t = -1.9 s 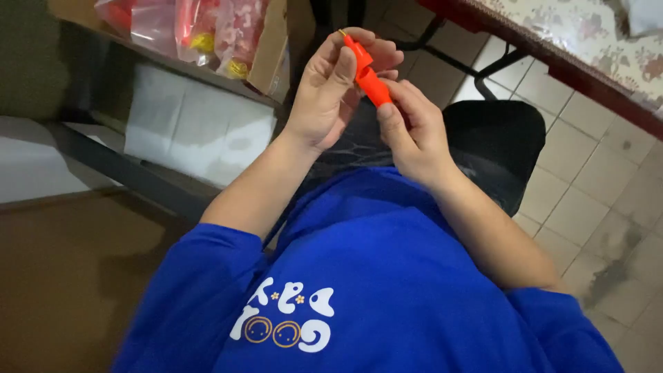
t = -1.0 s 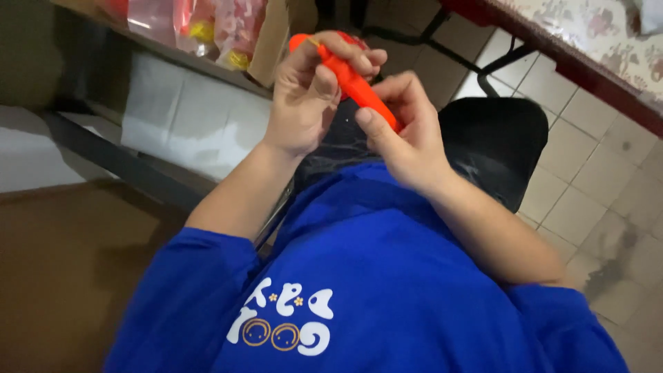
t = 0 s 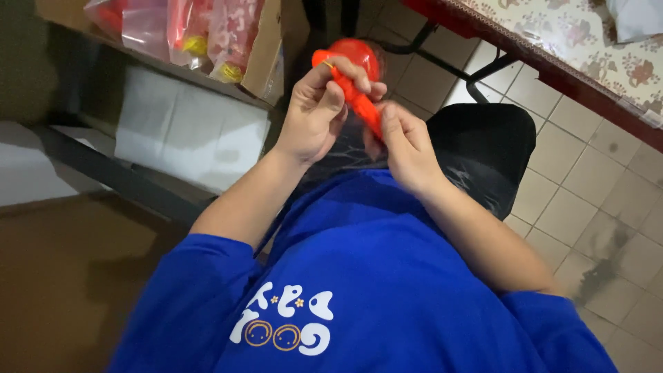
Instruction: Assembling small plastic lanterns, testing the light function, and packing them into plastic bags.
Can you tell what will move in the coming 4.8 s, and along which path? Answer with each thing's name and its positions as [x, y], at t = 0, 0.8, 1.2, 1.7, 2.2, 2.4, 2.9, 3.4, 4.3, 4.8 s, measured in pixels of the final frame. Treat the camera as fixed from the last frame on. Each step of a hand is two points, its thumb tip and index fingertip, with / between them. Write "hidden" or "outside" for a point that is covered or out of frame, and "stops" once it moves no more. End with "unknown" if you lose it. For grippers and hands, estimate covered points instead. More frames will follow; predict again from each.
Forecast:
red plastic lantern with yellow tassel and stick handle: [353, 60] [354, 61] [354, 64] [354, 64] [356, 76] [351, 113] [318, 106] [317, 61] [349, 49] [336, 54]
white tissue: [637, 19] [637, 19] [637, 19] [637, 19] [637, 19] [637, 19] [637, 19] [637, 19] [436, 99] [353, 132]
left hand: [335, 89]/[357, 80] [341, 88]/[363, 78] [346, 92]/[365, 88] [351, 90]/[368, 93] [314, 82]/[326, 97] [350, 160]/[336, 52] [321, 109]/[312, 50] [363, 105]/[385, 84] [344, 71]/[361, 43] [361, 90]/[379, 84]
right hand: [388, 107]/[366, 130] [381, 111]/[357, 130] [385, 107]/[360, 135] [378, 115]/[362, 125] [405, 114]/[383, 108] [441, 113]/[402, 112] [432, 101]/[411, 83] [386, 116]/[392, 77] outside/[605, 10] [400, 81]/[395, 128]

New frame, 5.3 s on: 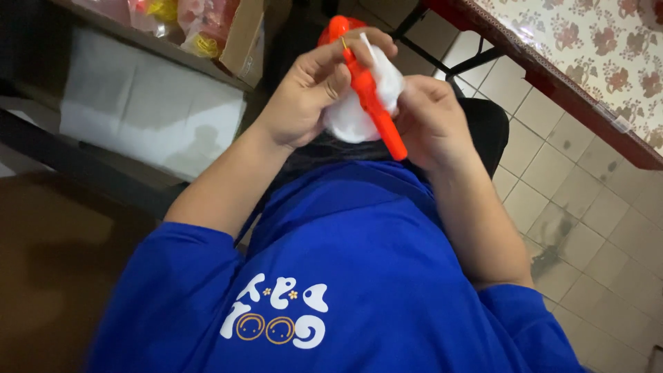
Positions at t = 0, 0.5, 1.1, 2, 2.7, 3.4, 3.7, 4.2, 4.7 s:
red plastic lantern with yellow tassel and stick handle: [343, 35] [337, 35] [341, 36] [350, 44] [338, 29] [360, 49] [370, 72] [349, 38] [294, 14]
white tissue: [360, 102] [357, 122] [358, 139] [362, 142] [377, 65] [358, 71] [404, 76] [377, 208] [364, 148]
left hand: [348, 72]/[370, 74] [358, 81]/[373, 88] [342, 75]/[355, 47] [324, 49]/[341, 24] [348, 92]/[350, 34] [371, 107]/[327, 100] [334, 91]/[339, 123] [306, 37]/[377, 58] outside
right hand: [401, 85]/[384, 105] [374, 101]/[354, 116] [375, 124]/[354, 134] [368, 134]/[351, 139] [397, 64]/[374, 92] [390, 68]/[362, 91] [426, 67]/[406, 88] [394, 209]/[388, 212] [384, 137]/[377, 154]

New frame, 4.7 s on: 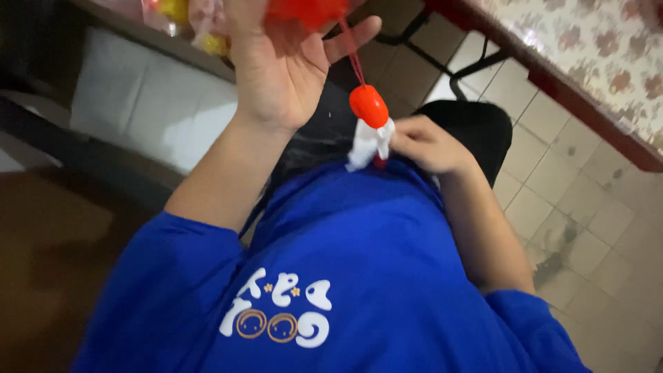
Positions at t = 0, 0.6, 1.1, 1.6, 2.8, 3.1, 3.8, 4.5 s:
red plastic lantern with yellow tassel and stick handle: [306, 10] [326, 16] [320, 16] [321, 18] [329, 18] [329, 17] outside [355, 49]
white tissue: [370, 143] [390, 83] [378, 72] [402, 87] [397, 93] [370, 102] [370, 95] [388, 108]
left hand: outside [331, 4]/outside outside [321, 3]/outside [339, 7]/outside [336, 5]/outside [288, 23]/[310, 17] [361, 108]/[372, 90]
right hand: [389, 135]/[382, 153] [420, 91]/[369, 70] [364, 101]/[360, 107] [414, 82]/[379, 64] [374, 90]/[373, 84] [381, 113]/[353, 83] [351, 119]/[348, 111] [384, 126]/[376, 134]

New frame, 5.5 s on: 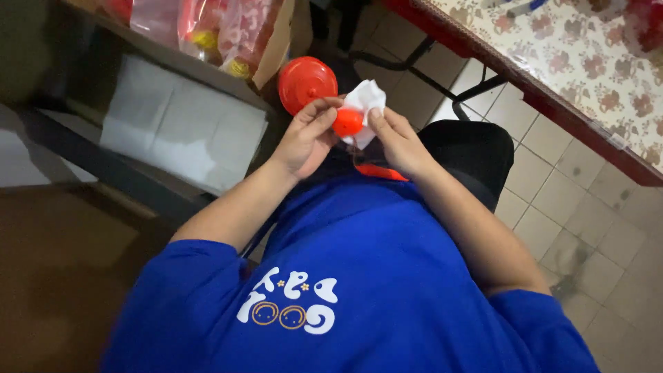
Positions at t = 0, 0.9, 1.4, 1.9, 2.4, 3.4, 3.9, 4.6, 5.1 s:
white tissue: [365, 109] [352, 112] [349, 107] [347, 109] [356, 107] [372, 116] [361, 97] [353, 110] [349, 76]
left hand: [333, 111]/[340, 102] [343, 120]/[347, 97] [346, 131]/[343, 97] [350, 122]/[339, 101] [348, 108]/[346, 89] [366, 115]/[365, 91] [356, 100]/[367, 92] [345, 104]/[355, 95] [359, 137]/[372, 136]
right hand: [371, 113]/[354, 127] [359, 116]/[349, 108] [356, 107]/[347, 103] [352, 126]/[344, 113] [367, 114]/[350, 105] [375, 118]/[379, 102] [355, 123]/[357, 86] [366, 119]/[356, 115] [360, 69]/[354, 62]

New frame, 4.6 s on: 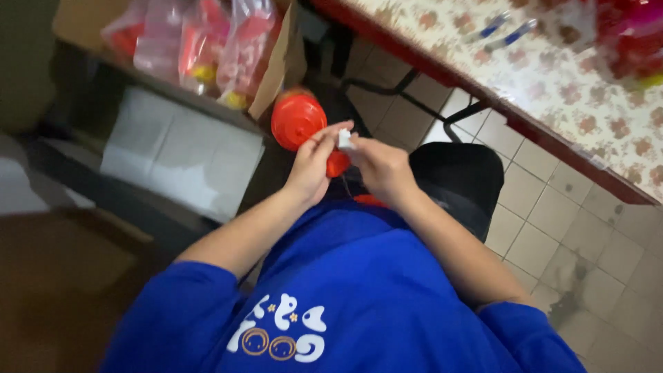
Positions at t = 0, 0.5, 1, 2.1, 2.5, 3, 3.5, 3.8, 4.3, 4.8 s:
red plastic lantern with yellow tassel and stick handle: [298, 119] [304, 125] [311, 119] [349, 108] [357, 134] [356, 167] [366, 148] [376, 144] [365, 121] [370, 142]
white tissue: [345, 140] [340, 108] hidden [386, 83] [394, 94] [403, 127] [412, 109] [411, 102] [409, 91] [422, 100]
left hand: [337, 133]/[347, 124] [352, 163]/[365, 162] [358, 175]/[365, 171] [385, 158]/[361, 99] [371, 184]/[364, 121] [330, 192]/[363, 159] [350, 186]/[362, 129] [340, 189]/[361, 117] [361, 171]/[339, 101] [346, 164]/[367, 124]
right hand: [357, 148]/[347, 144] [350, 102]/[345, 94] [322, 133]/[336, 95] [369, 150]/[359, 115] [390, 146]/[370, 133] [411, 165]/[396, 98] [380, 154]/[414, 81] [380, 152]/[431, 71] [371, 131]/[414, 76] [388, 139]/[437, 67]

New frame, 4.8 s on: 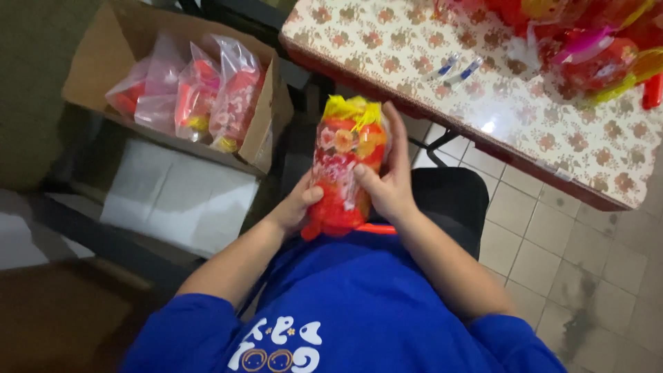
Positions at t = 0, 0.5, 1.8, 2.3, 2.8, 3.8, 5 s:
red plastic lantern with yellow tassel and stick handle: [346, 169] [341, 147] [342, 162] [328, 136] [330, 132] [312, 125] [342, 147]
white tissue: [385, 130] [339, 140] hidden [368, 117] [365, 121] [346, 141] [381, 118]
left hand: [327, 191]/[345, 154] [346, 190]/[316, 129] [324, 182]/[338, 146] [336, 180]/[307, 120] [330, 176]/[311, 114] [318, 170]/[290, 103] [351, 205]/[303, 118]
right hand: [359, 165]/[396, 101] [336, 175]/[328, 155] [350, 167]/[389, 97] [337, 186]/[365, 123] [331, 204]/[342, 147] [348, 199]/[359, 136] [348, 165]/[382, 105]

